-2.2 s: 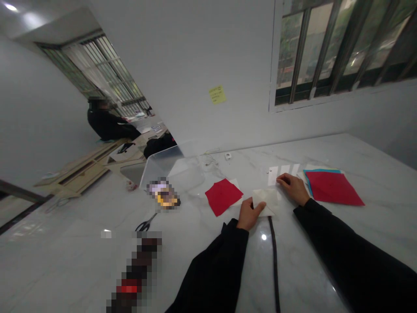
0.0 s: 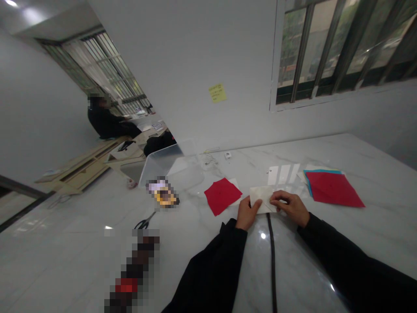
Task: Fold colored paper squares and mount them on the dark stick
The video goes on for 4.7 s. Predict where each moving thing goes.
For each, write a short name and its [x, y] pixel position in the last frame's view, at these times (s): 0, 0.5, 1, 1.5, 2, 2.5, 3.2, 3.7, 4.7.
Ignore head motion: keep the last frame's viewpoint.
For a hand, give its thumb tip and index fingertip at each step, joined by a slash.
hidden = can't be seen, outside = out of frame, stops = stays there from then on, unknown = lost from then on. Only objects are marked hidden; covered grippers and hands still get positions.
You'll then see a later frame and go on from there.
folded cream paper square: [263, 199] [263, 198] [265, 200] [267, 202] [267, 202] [268, 203] [268, 203] [268, 203] [285, 184]
right hand: [272, 202]/[272, 202] [270, 203]/[269, 203] [269, 201]/[266, 203] [268, 202]/[266, 203] [268, 202]/[266, 203] [267, 203]/[267, 203] [267, 202]/[267, 203] [267, 202]/[267, 203] [284, 187]/[281, 185]

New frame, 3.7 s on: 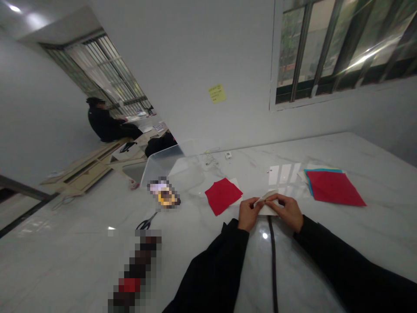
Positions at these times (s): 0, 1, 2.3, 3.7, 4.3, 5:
folded cream paper square: [268, 203] [285, 184] [292, 180] [288, 191] [295, 182] [273, 215]
long dark brown stick: [274, 258] [274, 258] [281, 241] [257, 203] [274, 203] [280, 247]
left hand: [265, 201]/[266, 202] [263, 198]/[262, 195] [286, 237]/[292, 238] [239, 186]/[238, 179] [276, 214]/[266, 211] [271, 202]/[275, 202]
right hand: [267, 201]/[267, 202] [284, 186]/[281, 184] [293, 181]/[292, 176] [288, 189]/[283, 186] [296, 182]/[293, 177] [275, 212]/[271, 211]

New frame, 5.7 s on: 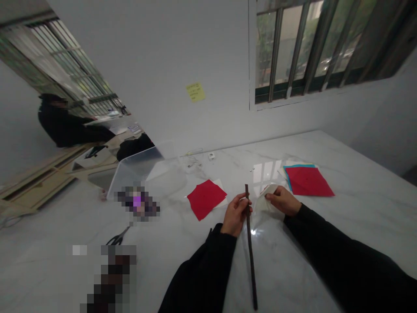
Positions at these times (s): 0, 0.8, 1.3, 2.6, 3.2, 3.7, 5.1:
folded cream paper square: [267, 200] [262, 203] [262, 206] [261, 199] [253, 180] [250, 178] [258, 185]
long dark brown stick: [250, 245] [234, 238] [237, 239] [236, 249] [234, 232] stops
left hand: [248, 200]/[248, 195] [252, 210]/[250, 198] [255, 213]/[253, 201] [256, 217]/[255, 205] [246, 201]/[244, 196] [244, 200]/[242, 195] [250, 206]/[247, 201]
right hand: [266, 197]/[262, 195] [263, 199]/[262, 197] [262, 199]/[261, 196] [262, 199]/[259, 197] [266, 184]/[264, 183] [262, 188]/[263, 192] [267, 193]/[265, 184]

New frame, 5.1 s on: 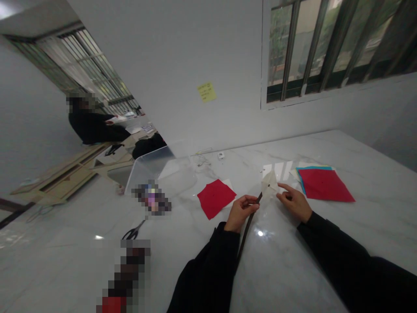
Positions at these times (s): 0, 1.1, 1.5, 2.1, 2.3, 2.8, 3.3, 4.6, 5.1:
folded cream paper square: [269, 186] [270, 187] [266, 184] [265, 182] [263, 181] [265, 181] [271, 186] [268, 184] [266, 184]
right hand: [278, 194]/[276, 185] [277, 191]/[276, 191] [277, 192]/[279, 206] [277, 189]/[278, 183] [277, 188]/[275, 185] [282, 186]/[279, 188] [276, 194]/[277, 186] [276, 192]/[280, 207] [280, 189]/[279, 189]

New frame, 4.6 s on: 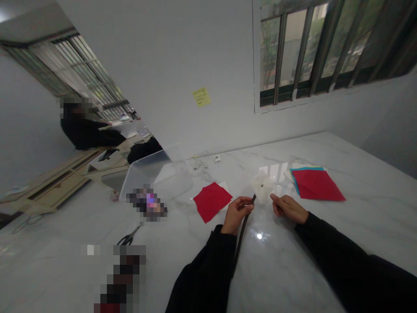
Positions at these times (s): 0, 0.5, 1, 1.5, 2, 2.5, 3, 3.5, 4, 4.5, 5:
right hand: [271, 194]/[275, 208] [274, 191]/[274, 190] [273, 193]/[272, 186] [276, 190]/[278, 199] [274, 192]/[281, 207] [271, 195]/[275, 211] [276, 189]/[276, 184] [274, 193]/[273, 200] [273, 193]/[276, 205] [274, 192]/[273, 198] [275, 191]/[273, 191]

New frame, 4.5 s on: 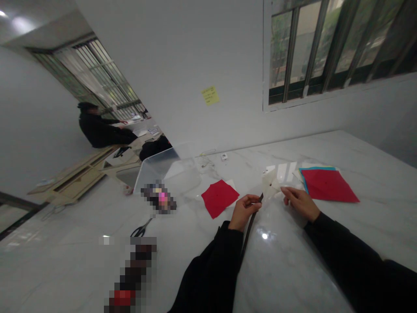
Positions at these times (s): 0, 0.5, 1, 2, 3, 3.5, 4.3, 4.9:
folded cream paper square: [271, 184] [270, 185] [271, 185] [271, 185] [270, 185] [266, 187] [260, 190] [260, 189]
long dark brown stick: [248, 232] [248, 233] [249, 232] [249, 233] [248, 234] [276, 237] [275, 254] [281, 251]
left hand: [263, 205]/[260, 200] [263, 205]/[260, 200] [263, 205]/[260, 200] [263, 205]/[260, 200] [260, 203]/[258, 196] [268, 207]/[266, 199] [260, 196]/[258, 188] [259, 190]/[260, 187]
right hand: [282, 190]/[281, 196] [283, 189]/[281, 190] [285, 188]/[284, 184] [284, 188]/[285, 181] [279, 194]/[285, 208] [266, 214]/[267, 223] [264, 229]/[270, 234] [271, 190]/[268, 195]

